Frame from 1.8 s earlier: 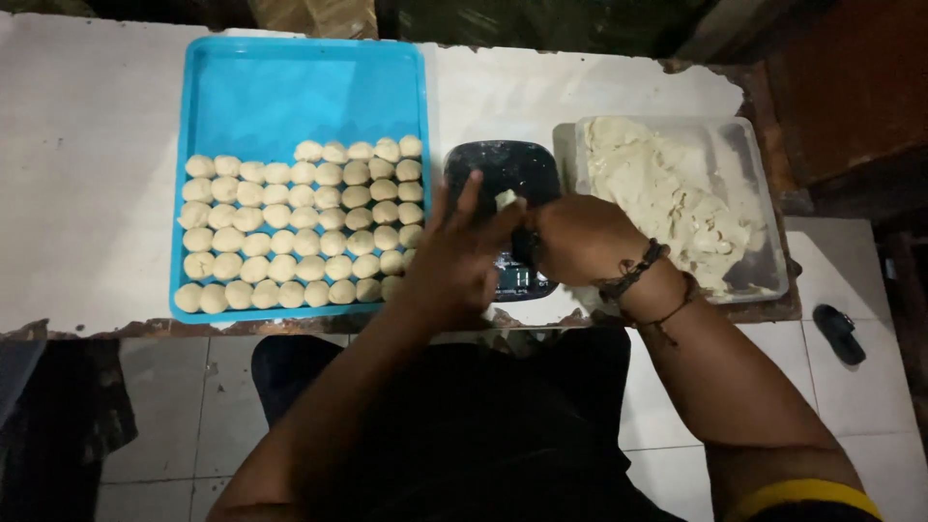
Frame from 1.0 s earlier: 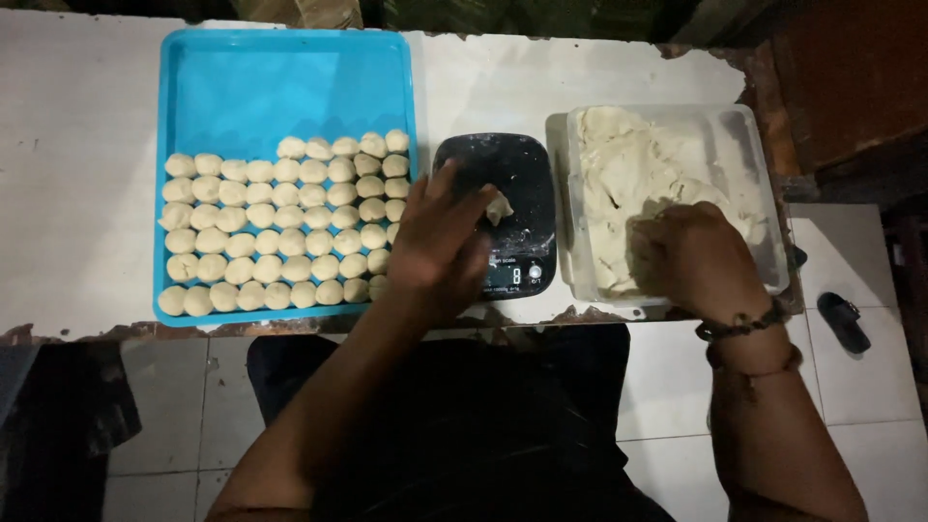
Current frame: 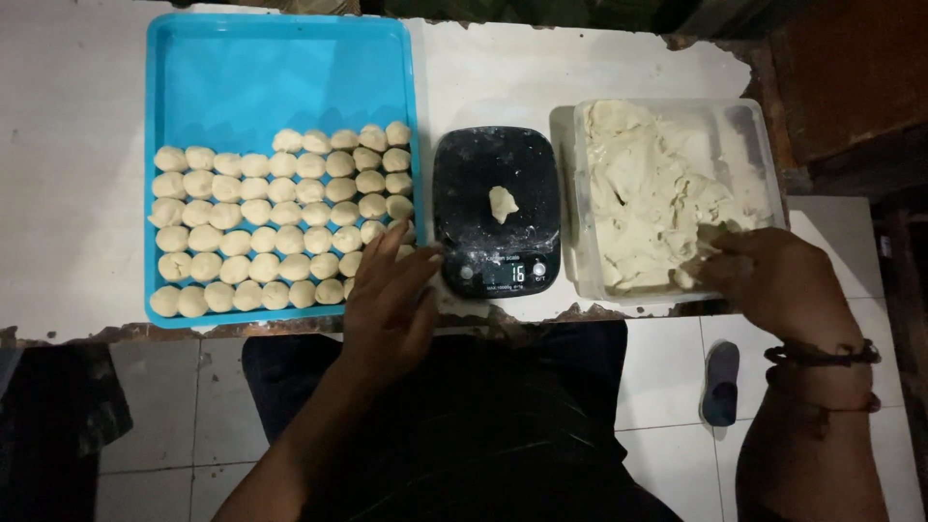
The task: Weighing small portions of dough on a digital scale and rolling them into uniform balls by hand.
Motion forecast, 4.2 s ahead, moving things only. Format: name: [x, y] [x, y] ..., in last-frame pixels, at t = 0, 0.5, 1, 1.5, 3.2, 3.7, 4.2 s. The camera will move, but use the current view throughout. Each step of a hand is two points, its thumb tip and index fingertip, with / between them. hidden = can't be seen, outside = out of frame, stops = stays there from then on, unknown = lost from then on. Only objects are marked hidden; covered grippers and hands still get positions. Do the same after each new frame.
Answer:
small dough portion: [502, 203] [502, 203] [502, 203] [499, 200] [522, 419] hidden hidden
left hand: [433, 291]/[437, 258] [432, 299]/[438, 268] [427, 299]/[429, 273] [437, 297]/[449, 274] [509, 404]/[479, 292] [436, 251]/[449, 226] [499, 414]/[488, 293]
right hand: [704, 276]/[702, 262] [691, 263]/[729, 268] [740, 227]/[737, 224] [505, 212]/[483, 182] [517, 341]/[437, 285] [517, 298]/[455, 263] [508, 273]/[444, 225]

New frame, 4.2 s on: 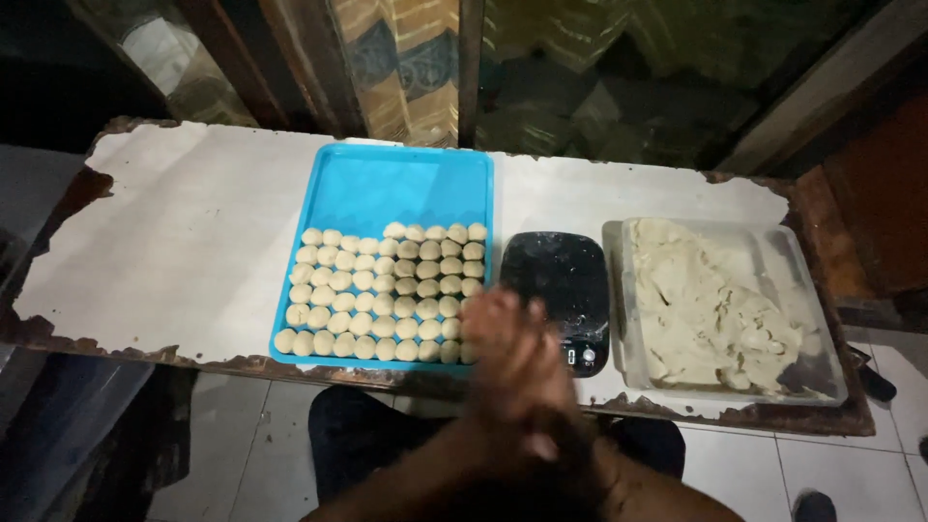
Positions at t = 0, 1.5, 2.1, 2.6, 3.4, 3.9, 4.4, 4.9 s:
small dough portion: hidden [434, 376] [368, 302] [358, 230] [383, 230] stops
left hand: [539, 452]/[537, 343] [453, 381]/[437, 292] [307, 350]/[291, 286] [313, 390]/[310, 334] [348, 382]/[356, 335] [387, 373]/[397, 334] [402, 371]/[404, 336] [416, 373]/[416, 344]
right hand: [554, 341]/[504, 300] [487, 336]/[438, 327] [395, 316]/[395, 295] [382, 231]/[373, 215] [409, 262]/[409, 243] [726, 338]/[736, 332] [705, 380]/[727, 353] [790, 376]/[785, 373]

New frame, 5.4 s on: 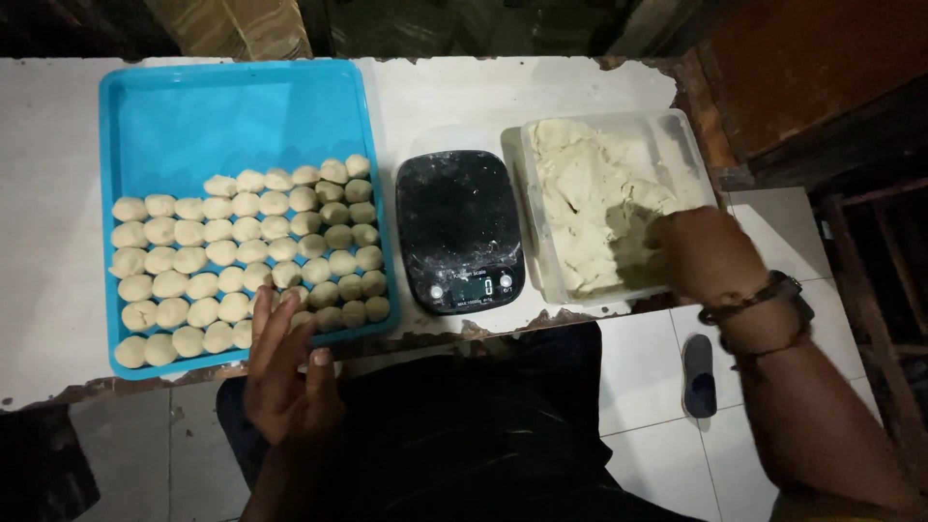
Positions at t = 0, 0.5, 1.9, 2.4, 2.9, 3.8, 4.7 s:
small dough portion: hidden [701, 211] [752, 199] [592, 207] [458, 215] stops
left hand: [317, 356]/[312, 323] [325, 348]/[317, 318] [328, 347]/[321, 320] [334, 341]/[329, 314] [333, 347]/[329, 319] [339, 345]/[333, 321] [390, 294]/[388, 284]
right hand: [657, 264]/[659, 266] [698, 219]/[690, 200] [737, 217]/[733, 194] unknown

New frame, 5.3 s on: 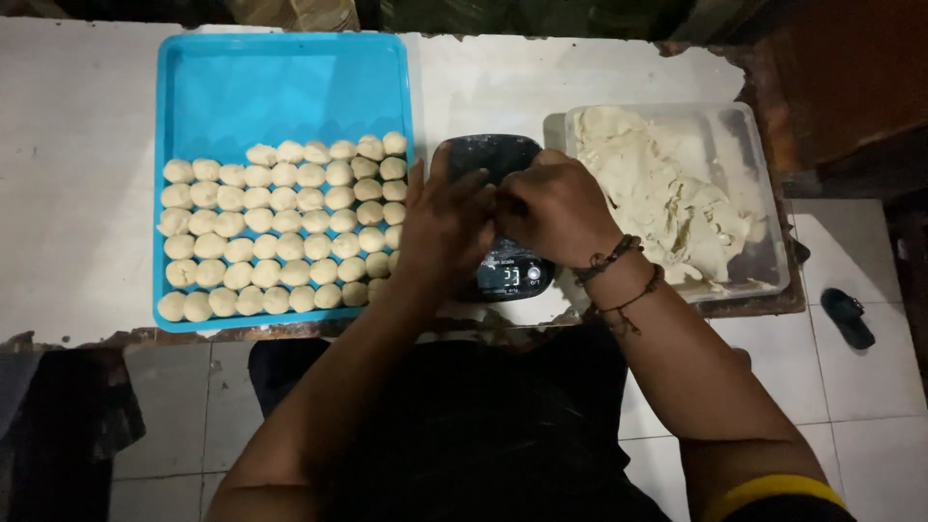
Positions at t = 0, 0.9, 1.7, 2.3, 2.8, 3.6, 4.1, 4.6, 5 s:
small dough portion: [500, 204] [505, 205] [501, 199] [492, 202] [492, 202] [451, 232] [458, 260] [467, 289] [474, 315]
left hand: [496, 217]/[497, 187] [510, 217]/[501, 199] [497, 199]/[493, 188] [437, 210]/[441, 189] [439, 223]/[441, 206] [433, 211]/[455, 205] [453, 251]/[445, 229] [488, 350]/[461, 260] [531, 284]/[466, 211]
right hand: [503, 214]/[506, 201] [637, 130]/[632, 127] [653, 153]/[642, 143] [658, 125]/[656, 110] [602, 150]/[600, 141] [460, 256]/[454, 229] [490, 265]/[474, 214] [475, 308]/[461, 248] [545, 269]/[471, 229]

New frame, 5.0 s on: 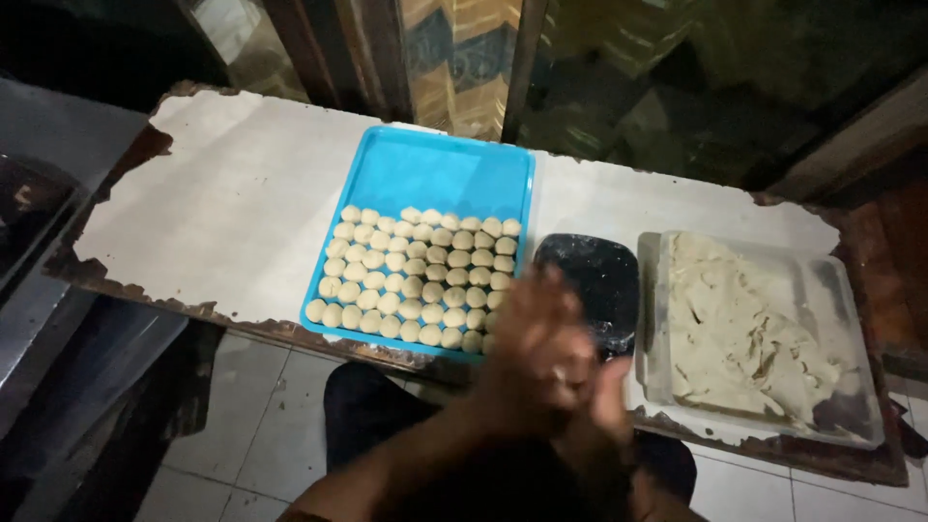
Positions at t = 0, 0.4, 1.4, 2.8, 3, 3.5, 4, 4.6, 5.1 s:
small dough portion: [560, 374] hidden hidden hidden hidden [384, 200] [385, 212] [436, 209] [436, 209]
left hand: [616, 358]/[577, 283] [590, 394]/[583, 314] [532, 385]/[540, 303] [487, 366]/[456, 296] [397, 330]/[396, 247] [348, 348]/[344, 285] [362, 370]/[367, 310] [426, 362]/[436, 316] [448, 367]/[458, 325]
right hand: [627, 354]/[563, 307] [624, 348]/[562, 312] [592, 339]/[530, 318] [530, 334]/[505, 304] [424, 342]/[401, 313] [410, 200]/[408, 186] [420, 222]/[413, 211] [644, 304]/[647, 283] [805, 371]/[792, 359]

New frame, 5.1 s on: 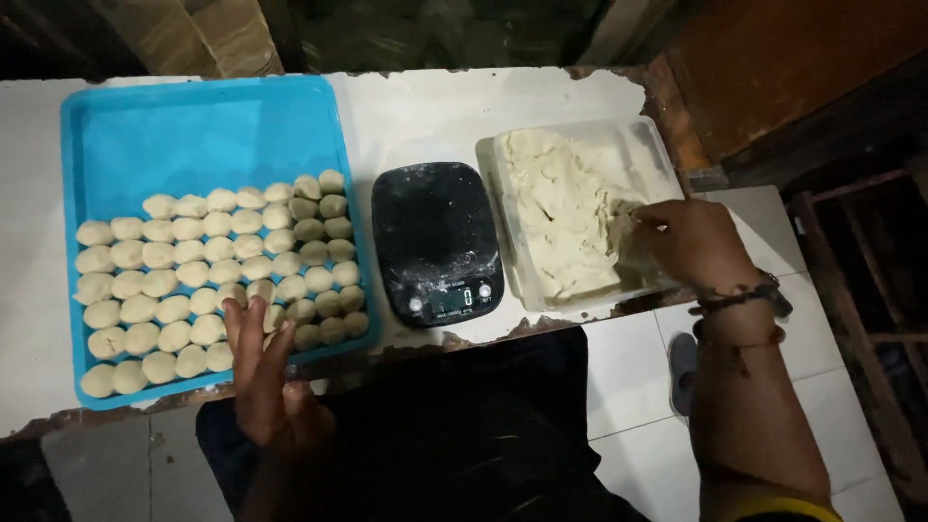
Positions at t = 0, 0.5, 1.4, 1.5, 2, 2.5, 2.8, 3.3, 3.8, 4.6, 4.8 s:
small dough portion: hidden hidden hidden hidden [701, 187] [516, 213] [424, 226] stops
left hand: [291, 388]/[290, 329] [283, 399]/[282, 341] [277, 409]/[277, 347] [272, 410]/[275, 348] [277, 400]/[282, 343] [299, 394]/[301, 337] [316, 400]/[316, 340] [342, 393]/[340, 337] [346, 387]/[348, 336] stops
right hand: [644, 231]/[633, 223] [618, 251]/[611, 233] [630, 263]/[626, 264] [631, 259]/[634, 255] [678, 206]/[672, 200] [582, 199]/[543, 182] [444, 225]/[431, 217] [464, 220]/[455, 217] [467, 183]/[475, 184] [446, 220]/[444, 211] [444, 232]/[444, 221]

